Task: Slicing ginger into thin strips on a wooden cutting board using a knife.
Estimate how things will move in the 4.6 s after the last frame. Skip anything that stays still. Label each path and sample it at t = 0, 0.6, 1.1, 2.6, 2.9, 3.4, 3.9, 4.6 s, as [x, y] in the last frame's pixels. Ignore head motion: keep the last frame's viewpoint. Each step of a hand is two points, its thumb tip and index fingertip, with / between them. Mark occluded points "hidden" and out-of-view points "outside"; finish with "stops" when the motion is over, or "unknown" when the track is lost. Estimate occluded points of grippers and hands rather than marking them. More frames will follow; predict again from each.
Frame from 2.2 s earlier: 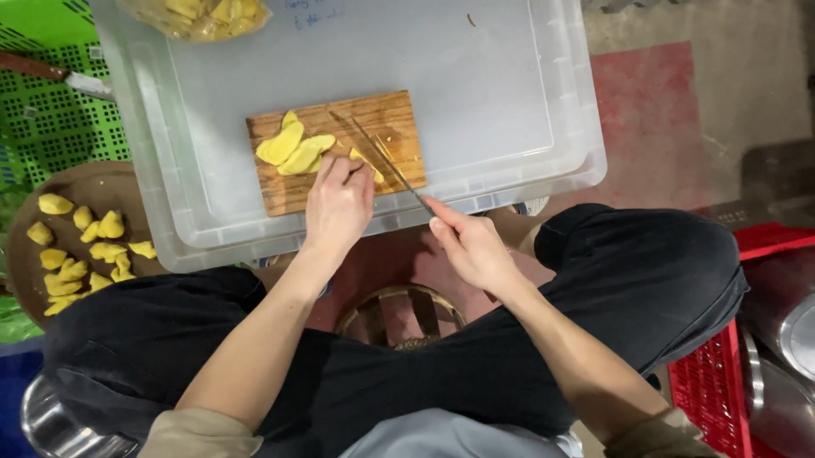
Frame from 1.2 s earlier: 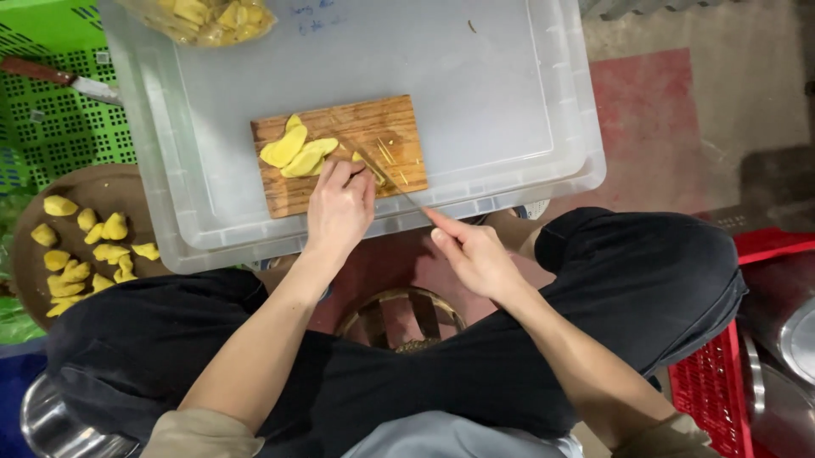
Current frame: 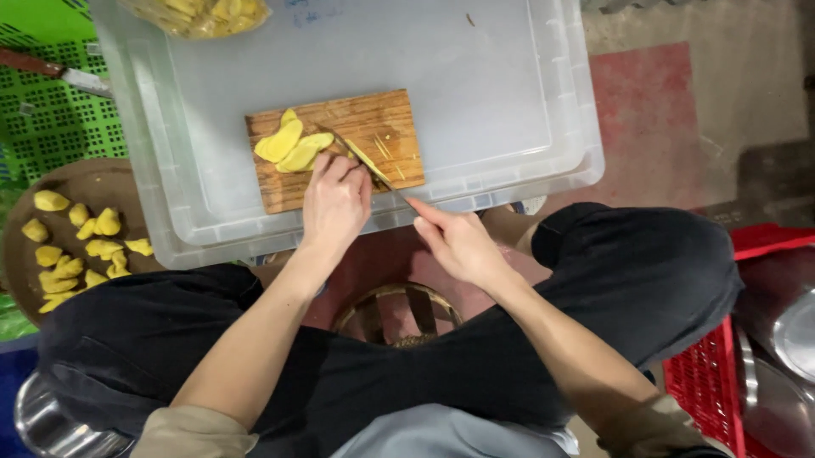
long knife with red handle: [405, 200] [415, 209] [412, 206] [412, 212] [410, 208] [413, 212] [419, 211] [403, 207]

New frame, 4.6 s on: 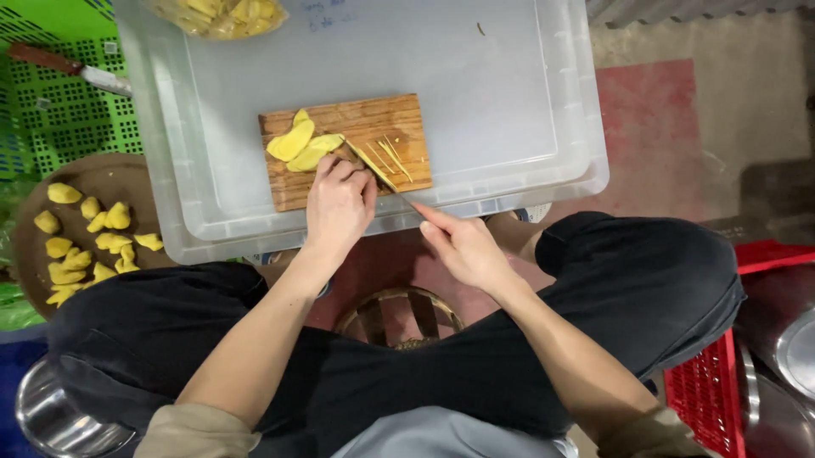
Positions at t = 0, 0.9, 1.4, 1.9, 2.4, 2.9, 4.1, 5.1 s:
long knife with red handle: [411, 207] [412, 209] [421, 215] [422, 215] [422, 215] [423, 216] [436, 187] [428, 191]
left hand: [371, 177]/[370, 181] [369, 179]/[369, 183] [370, 177]/[370, 180] [371, 177]/[371, 180] [371, 178]/[371, 179] [370, 178]/[371, 182] [378, 163]/[383, 158] [397, 170]/[395, 155]
right hand: [430, 230]/[415, 209] [429, 230]/[414, 207] [441, 236]/[428, 216] [439, 236]/[426, 216] [442, 239]/[428, 218] [438, 227]/[424, 211] [442, 218]/[434, 191] [434, 221]/[427, 199]

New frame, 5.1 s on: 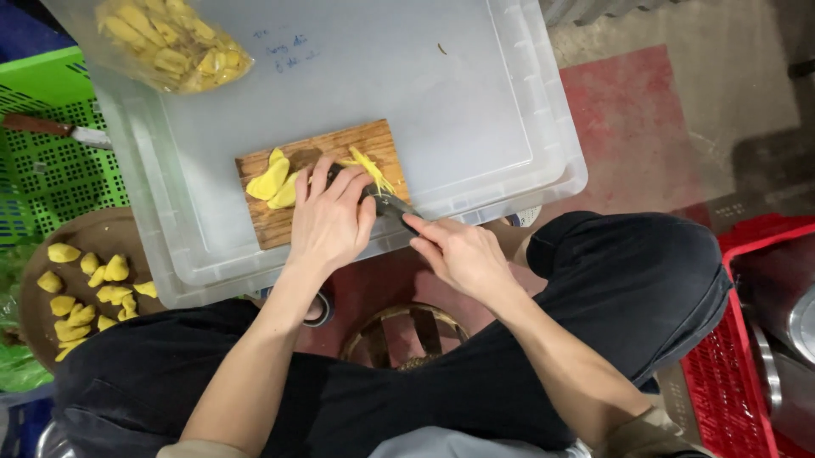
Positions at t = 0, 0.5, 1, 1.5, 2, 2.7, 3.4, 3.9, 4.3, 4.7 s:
long knife with red handle: [404, 214] [413, 216] [409, 211] [411, 216] [408, 215] [406, 217] [408, 215] [409, 218] [404, 232] [394, 232]
thick peeled ginger piece: [267, 181] [267, 181] [267, 181] [267, 184] [248, 168] [265, 186] [244, 168] [271, 187] [275, 176] [330, 192]
left hand: [371, 198]/[368, 182] [316, 185]/[324, 163] [283, 204]/[278, 179] [277, 188]/[273, 176] [243, 180]/[246, 170] [281, 196]/[274, 181] [250, 183]/[246, 167] [275, 190]/[271, 176] [278, 190]/[269, 176] [337, 198]/[330, 192]
right hand: [413, 243]/[404, 222] [430, 223]/[415, 208] [426, 219]/[414, 204] [424, 223]/[411, 211] [422, 223]/[410, 212] [420, 224]/[408, 212] [423, 222]/[410, 210] [420, 226]/[408, 213] [410, 243]/[399, 223] [403, 249]/[394, 227]

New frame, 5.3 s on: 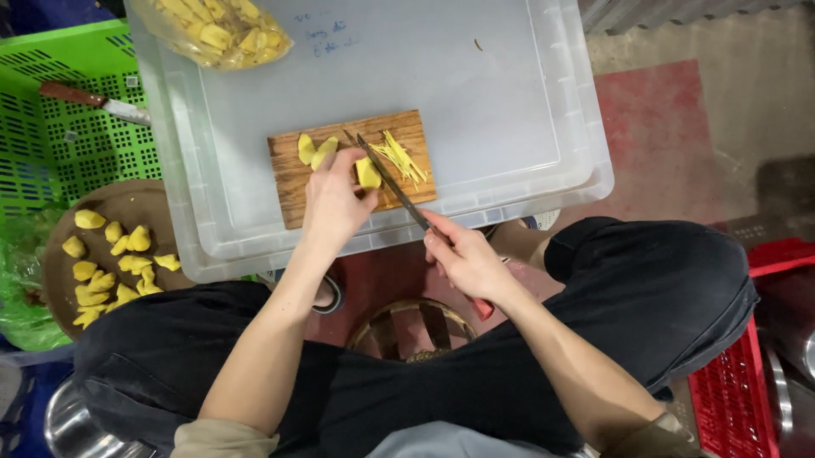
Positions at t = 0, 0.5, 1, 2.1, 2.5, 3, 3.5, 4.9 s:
left hand: [373, 196]/[364, 156] [372, 197]/[355, 151] [372, 196]/[347, 149] [379, 198]/[354, 152] [378, 200]/[355, 158] [381, 198]/[358, 154] [384, 198]/[358, 155] [386, 197]/[371, 168]
right hand: [431, 237]/[419, 217] [435, 235]/[423, 214] [436, 236]/[423, 215] [437, 238]/[425, 216] [435, 239]/[422, 217] [436, 239]/[422, 214] [437, 240]/[422, 215] [436, 233]/[431, 203]

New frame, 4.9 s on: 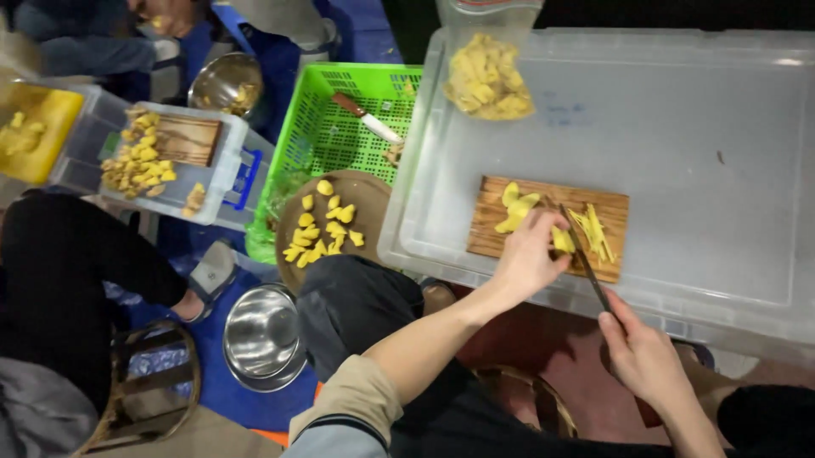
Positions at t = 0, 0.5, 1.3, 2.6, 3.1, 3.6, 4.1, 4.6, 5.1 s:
long knife with red handle: [604, 303] [600, 304] [593, 297] [590, 292] [580, 278] [599, 293] [590, 299] stops
left hand: [567, 261]/[565, 231] [564, 262]/[564, 233] [555, 264]/[553, 228] [558, 256]/[558, 252] stops
right hand: [605, 316]/[606, 287] [602, 318]/[601, 288] [596, 318]/[591, 291] [591, 324]/[587, 293] [583, 304]/[579, 276] [604, 325]/[597, 294] [594, 332]/[589, 301] [598, 326]/[592, 296] [599, 334]/[592, 303]

